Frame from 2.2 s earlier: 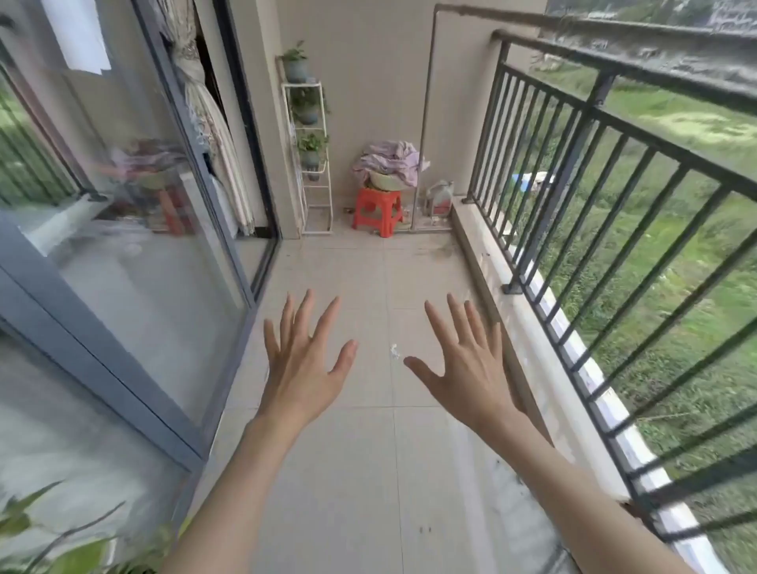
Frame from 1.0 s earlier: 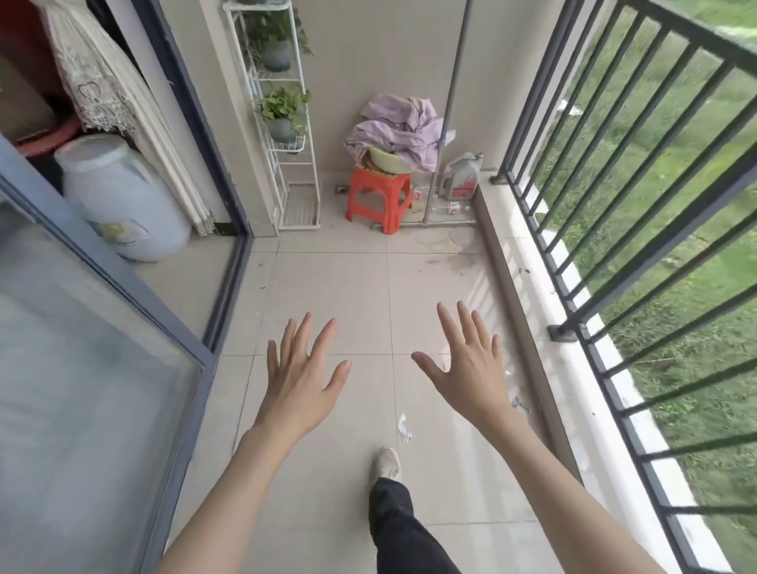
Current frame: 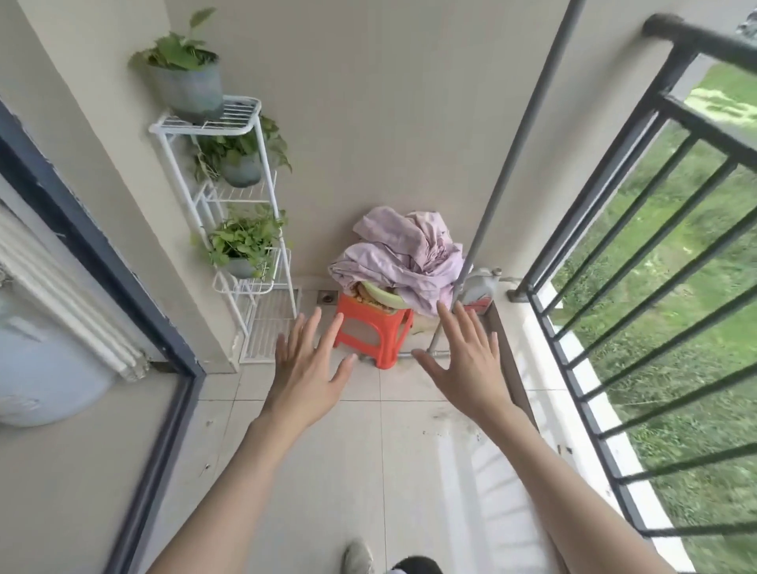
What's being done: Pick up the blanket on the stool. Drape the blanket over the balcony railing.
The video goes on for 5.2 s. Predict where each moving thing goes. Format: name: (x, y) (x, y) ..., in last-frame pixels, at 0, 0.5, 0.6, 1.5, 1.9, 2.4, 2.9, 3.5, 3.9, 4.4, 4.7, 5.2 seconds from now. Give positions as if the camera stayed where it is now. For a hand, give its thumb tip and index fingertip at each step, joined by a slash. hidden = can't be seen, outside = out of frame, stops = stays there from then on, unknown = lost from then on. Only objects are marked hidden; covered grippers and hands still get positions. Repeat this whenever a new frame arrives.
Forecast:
pink patterned blanket: (400, 256) (400, 256) (400, 256) (400, 256) (405, 253) (413, 236) (414, 240) (415, 191) (456, 99) outside outside outside
left hand: (352, 354)/(337, 309) (363, 249)/(353, 231) (370, 227)/(364, 211) (399, 254)/(404, 250) (382, 285)/(388, 278) (435, 233)/(433, 237) (427, 239)/(423, 248) (439, 139)/(440, 145) outside/(472, 5) outside outside outside
right hand: (414, 346)/(441, 297) (405, 248)/(425, 224) (412, 233)/(431, 213) (423, 260)/(424, 284) (416, 286)/(415, 285) (435, 246)/(426, 259) (453, 253)/(435, 256) (466, 139)/(447, 152) outside/(487, 21) outside outside outside

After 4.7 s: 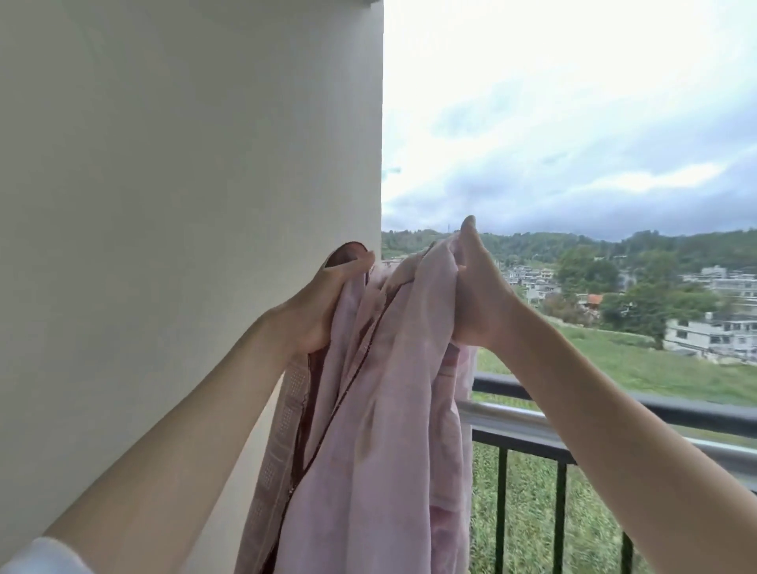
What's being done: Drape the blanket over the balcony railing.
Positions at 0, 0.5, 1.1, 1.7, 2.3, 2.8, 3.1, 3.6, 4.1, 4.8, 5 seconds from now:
pink patterned blanket: (378, 408) (408, 445) (439, 469) (565, 469) (543, 495) (521, 514) (521, 533) (523, 540) (526, 543) outside outside
left hand: (384, 257)/(385, 271) (401, 303)/(394, 328) (440, 316)/(445, 346) (572, 276)/(584, 314) (540, 303)/(506, 339) (472, 366)/(443, 385) (476, 376)/(481, 383) (462, 371)/(447, 366) (473, 394)/(488, 394) (691, 467)/(611, 395) (742, 489)/(651, 409)
right hand: (464, 215)/(396, 280) (466, 272)/(426, 333) (513, 290)/(472, 337) (731, 265)/(610, 336) (601, 351)/(658, 401) (491, 420)/(495, 360) (468, 417)/(479, 370) (481, 416)/(489, 386) (527, 429)/(545, 400) (728, 437)/outside outside

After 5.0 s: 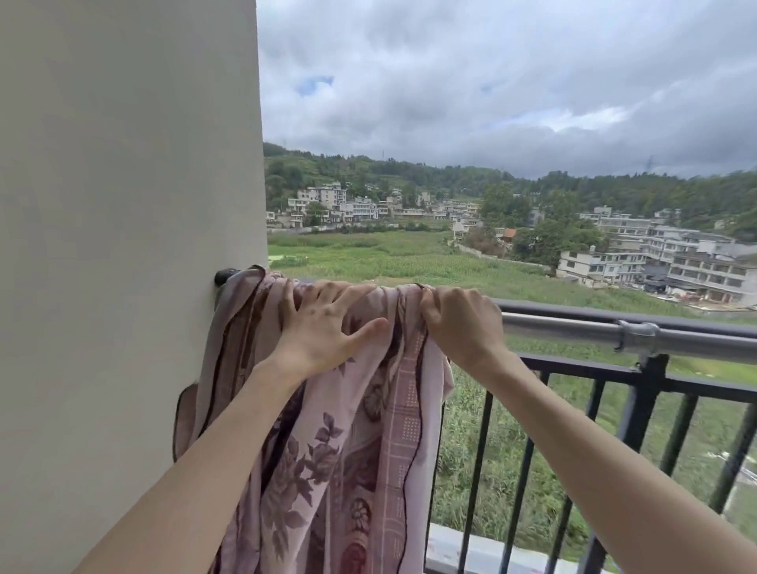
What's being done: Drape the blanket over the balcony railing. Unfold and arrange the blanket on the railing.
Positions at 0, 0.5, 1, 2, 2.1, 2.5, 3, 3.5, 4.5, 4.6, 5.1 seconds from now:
pink patterned blanket: (331, 432) (377, 429) (426, 451) (638, 418) (683, 416) outside outside outside (421, 422) stops
left hand: (385, 320)/(376, 283) (403, 302)/(407, 285) (518, 345)/(505, 359) (678, 273)/(666, 287) (709, 272)/(709, 287) outside outside outside outside outside outside
right hand: (426, 282)/(435, 317) (506, 288)/(518, 334) (512, 313)/(472, 294) (643, 314)/(612, 302) (666, 311)/(639, 297) (737, 321)/(752, 325) outside outside outside outside outside

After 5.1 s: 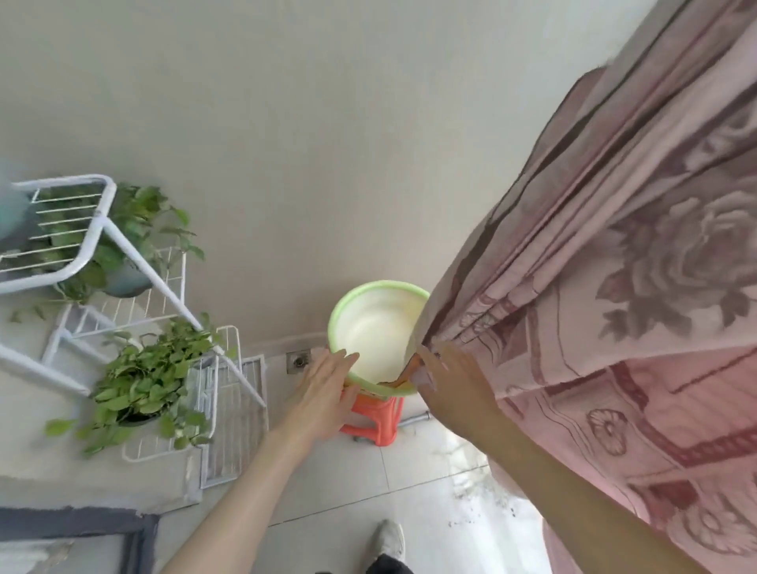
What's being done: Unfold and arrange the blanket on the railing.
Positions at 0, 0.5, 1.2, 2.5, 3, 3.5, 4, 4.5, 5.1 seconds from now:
pink patterned blanket: (627, 320) (578, 360) (656, 394) (724, 392) outside outside outside outside outside
left hand: (355, 379)/(356, 346) (366, 328)/(372, 312) (441, 287)/(454, 269) (442, 305)/(463, 271) (481, 239)/(500, 210) (596, 205)/(611, 154) outside outside outside
right hand: (417, 375)/(417, 348) (413, 315)/(416, 286) (471, 257)/(466, 262) (472, 244)/(475, 247) (516, 281)/(525, 269) (727, 191)/outside outside outside unknown

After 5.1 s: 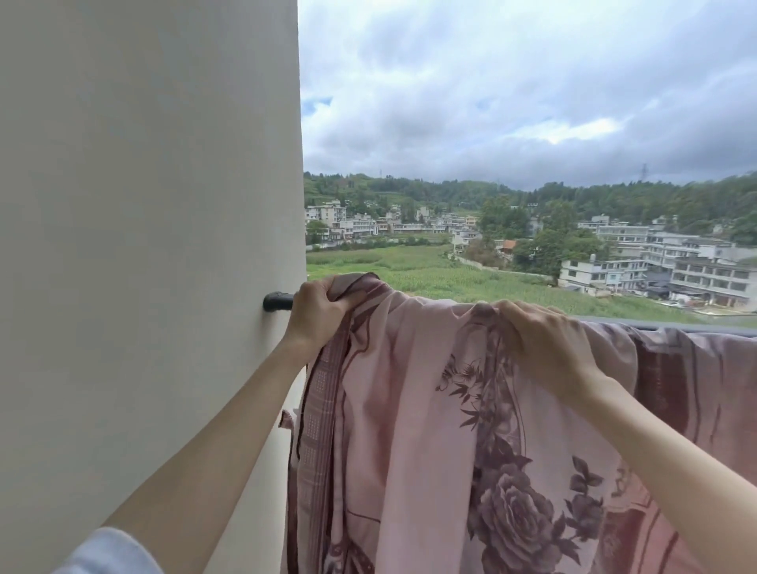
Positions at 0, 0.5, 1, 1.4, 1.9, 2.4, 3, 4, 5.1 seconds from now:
pink patterned blanket: (485, 438) (563, 450) (566, 492) (640, 494) outside outside outside hidden hidden
left hand: (368, 289)/(367, 276) (424, 297)/(386, 265) (687, 359)/(640, 301) outside outside outside outside outside unknown
right hand: (495, 312)/(499, 320) (651, 320)/(656, 335) outside outside outside outside outside unknown

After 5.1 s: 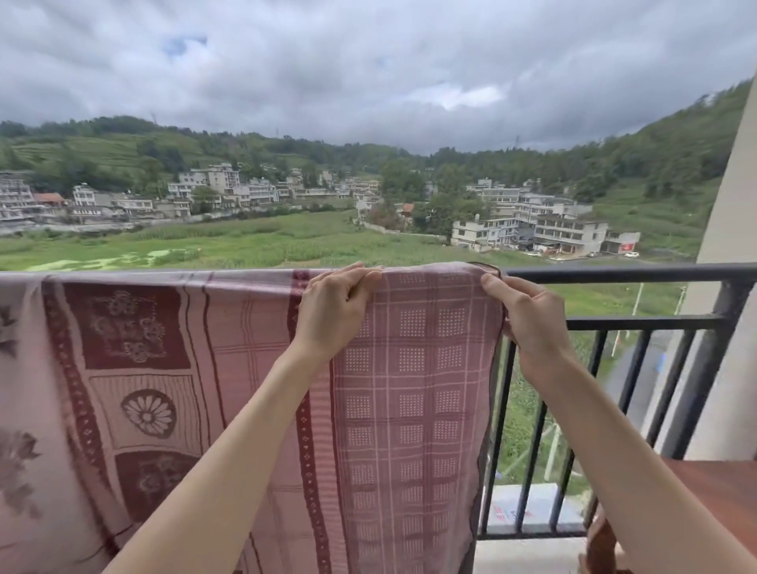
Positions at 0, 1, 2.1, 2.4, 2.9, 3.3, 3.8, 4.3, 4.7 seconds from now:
pink patterned blanket: (207, 414) (230, 404) (216, 410) (169, 431) (169, 431) (169, 431) (208, 388) (221, 382) (239, 368)
left hand: (380, 276)/(379, 267) (374, 267)/(374, 249) (371, 261)/(372, 255) (340, 297)/(344, 264) outside outside/(4, 325) (105, 282)/(104, 252) (86, 263)/(94, 254) (180, 263)/(186, 251)
right hand: (479, 273)/(471, 282) (519, 289)/(509, 294) (516, 252)/(507, 275) (414, 288)/(425, 251) (20, 378)/(31, 316) (117, 311)/(123, 279) (185, 265)/(193, 258) (210, 253)/(217, 258) (224, 251)/(236, 257)

